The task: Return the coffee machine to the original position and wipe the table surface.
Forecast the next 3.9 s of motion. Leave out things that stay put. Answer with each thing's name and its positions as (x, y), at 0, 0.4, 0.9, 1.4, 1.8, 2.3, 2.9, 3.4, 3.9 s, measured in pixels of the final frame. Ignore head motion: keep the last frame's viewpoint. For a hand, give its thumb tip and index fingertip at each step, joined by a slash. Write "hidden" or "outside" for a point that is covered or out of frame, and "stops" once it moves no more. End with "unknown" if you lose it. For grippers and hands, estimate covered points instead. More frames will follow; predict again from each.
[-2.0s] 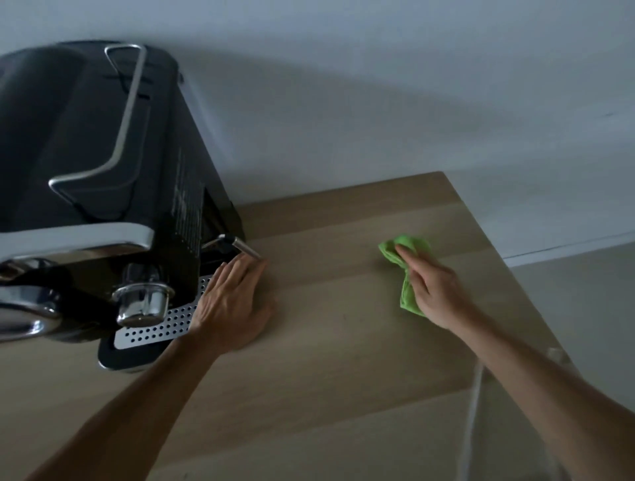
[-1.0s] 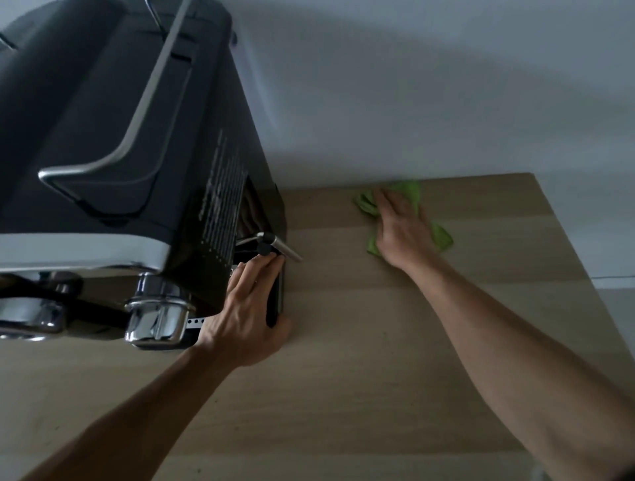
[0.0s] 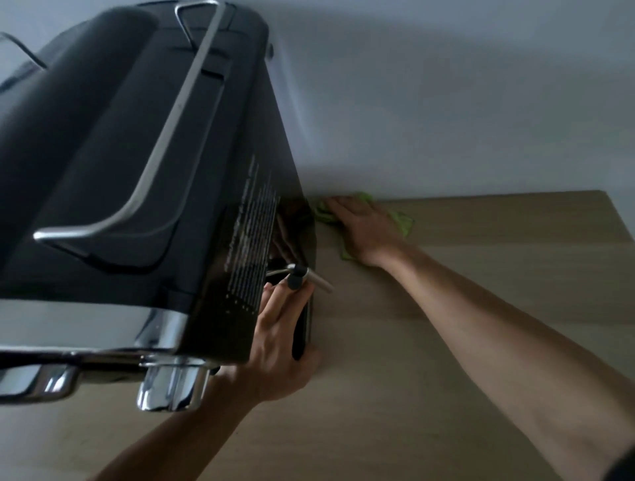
green cleaning cloth: (361, 224) (365, 231) (375, 263) (399, 283) (363, 248) (358, 226) (366, 226) (401, 299) (487, 333)
right hand: (347, 228)/(328, 193) (353, 229)/(338, 197) (371, 257)/(347, 246) (393, 282)/(364, 266) (348, 255)/(324, 229) (334, 229)/(319, 197) (341, 225)/(318, 198) (403, 291)/(372, 268) (464, 340)/(447, 296)

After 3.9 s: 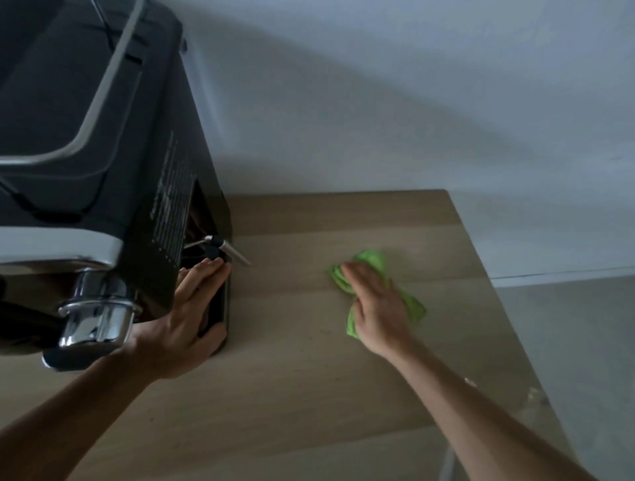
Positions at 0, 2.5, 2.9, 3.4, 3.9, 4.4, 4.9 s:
green cleaning cloth: (374, 294) (290, 347) (410, 346) (275, 401) (276, 361) (359, 334) (276, 431)
left hand: (228, 323)/(229, 271) (219, 314)/(225, 264) (213, 317)/(222, 278) (206, 320)/(211, 286) (203, 317)/(209, 295) (205, 315)/(217, 280) (203, 325)/(220, 276)
right hand: (358, 301)/(345, 269) (272, 356)/(251, 328) (396, 343)/(386, 308) (275, 395)/(272, 347) (261, 371)/(236, 339) (355, 334)/(342, 299) (256, 427)/(252, 377)

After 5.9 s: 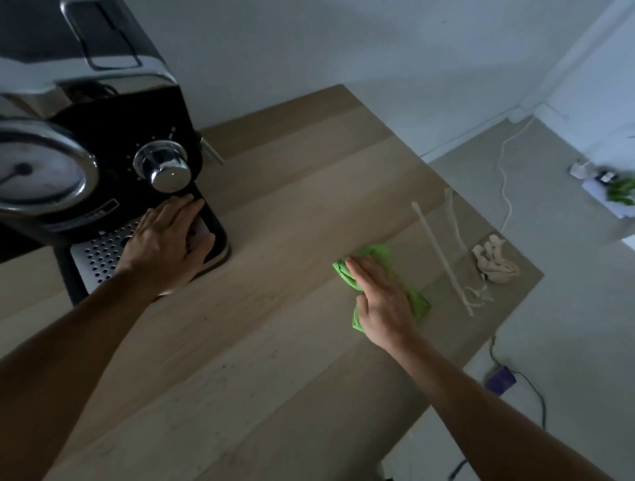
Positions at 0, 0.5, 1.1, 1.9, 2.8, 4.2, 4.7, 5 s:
green cleaning cloth: (380, 290) (415, 349) (426, 355) (390, 368) (265, 318) (324, 339) (340, 398) (273, 446)
right hand: (364, 292)/(350, 261) (402, 344)/(392, 307) (414, 343)/(410, 311) (373, 360)/(380, 318) (249, 314)/(237, 282) (312, 338)/(295, 303) (327, 391)/(322, 347) (242, 456)/(245, 393)

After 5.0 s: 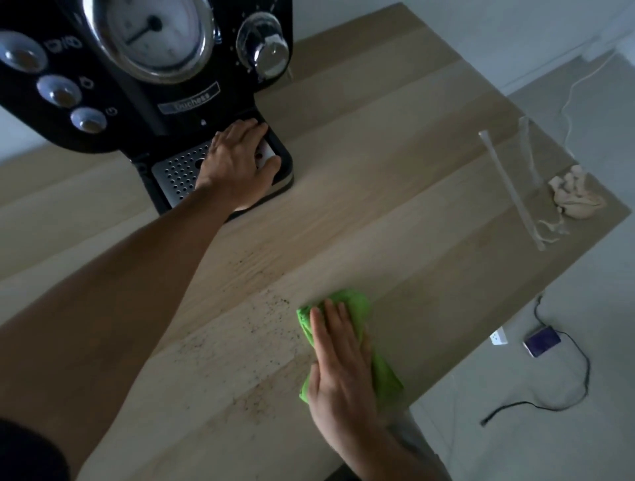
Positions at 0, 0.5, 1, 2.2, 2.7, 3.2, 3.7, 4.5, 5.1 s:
green cleaning cloth: (345, 352) (286, 247) (292, 296) (248, 262) (250, 259) (178, 265) (57, 148) (96, 188) (95, 170)
left hand: (275, 154)/(261, 121) (274, 155)/(261, 127) (274, 157)/(263, 123) (255, 165)/(242, 128) (204, 191)/(192, 167) (79, 279)/(30, 264) (71, 297)/(34, 275) (68, 302)/(36, 280) (69, 302)/(37, 278)
right hand: (317, 359)/(317, 306) (261, 251)/(260, 216) (280, 308)/(250, 282) (226, 284)/(205, 240) (230, 277)/(207, 243) (181, 247)/(142, 223) (53, 133)/(20, 116) (86, 174)/(65, 157) (84, 177)/(64, 152)

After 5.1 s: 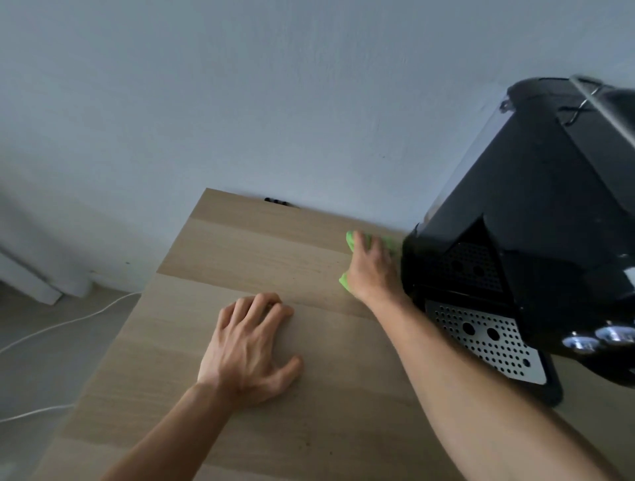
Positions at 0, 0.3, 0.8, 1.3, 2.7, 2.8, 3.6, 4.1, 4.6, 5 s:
green cleaning cloth: (365, 260) (375, 256) (369, 335) (363, 238) (361, 238) (363, 243) (301, 238) (287, 253) (254, 301) (190, 289)
left hand: (300, 362)/(288, 317) (298, 363)/(288, 319) (295, 363)/(286, 320) (255, 350)/(245, 315) (258, 354)/(244, 314) (257, 355)/(245, 315) (225, 357)/(224, 323) (213, 395)/(212, 358) (212, 399)/(211, 359) (212, 414)/(201, 392)
right hand: (355, 259)/(358, 235) (372, 245)/(370, 221) (360, 341)/(352, 296) (374, 248)/(344, 226) (372, 250)/(331, 230) (373, 260)/(338, 236) (299, 245)/(270, 231) (295, 258)/(268, 234) (274, 312)/(237, 317) (204, 295)/(159, 301)

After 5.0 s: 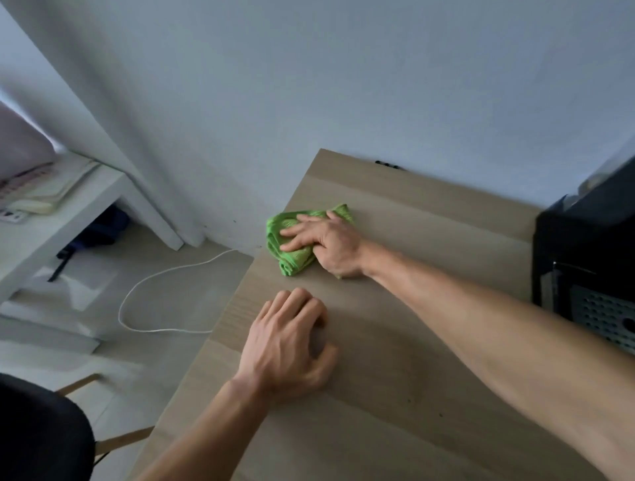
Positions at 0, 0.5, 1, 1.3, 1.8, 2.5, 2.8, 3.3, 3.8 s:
green cleaning cloth: (306, 238) (459, 287) (396, 315) (458, 328) (351, 333) (406, 362) (455, 369) (581, 439) (516, 420)
left hand: (328, 349)/(318, 328) (323, 363)/(310, 346) (319, 389)/(307, 371) (317, 406)/(305, 387) (313, 437)/(296, 418) (318, 448)/(296, 431) (319, 453)/(294, 434) (318, 459)/(295, 439) (321, 460)/(295, 437)
right hand: (317, 245)/(279, 245) (462, 300)/(433, 265) (407, 326)/(365, 313) (468, 340)/(426, 317) (374, 348)/(321, 344) (411, 384)/(359, 347) (464, 387)/(416, 357) (605, 465)/(582, 399) (513, 434)/(497, 371)

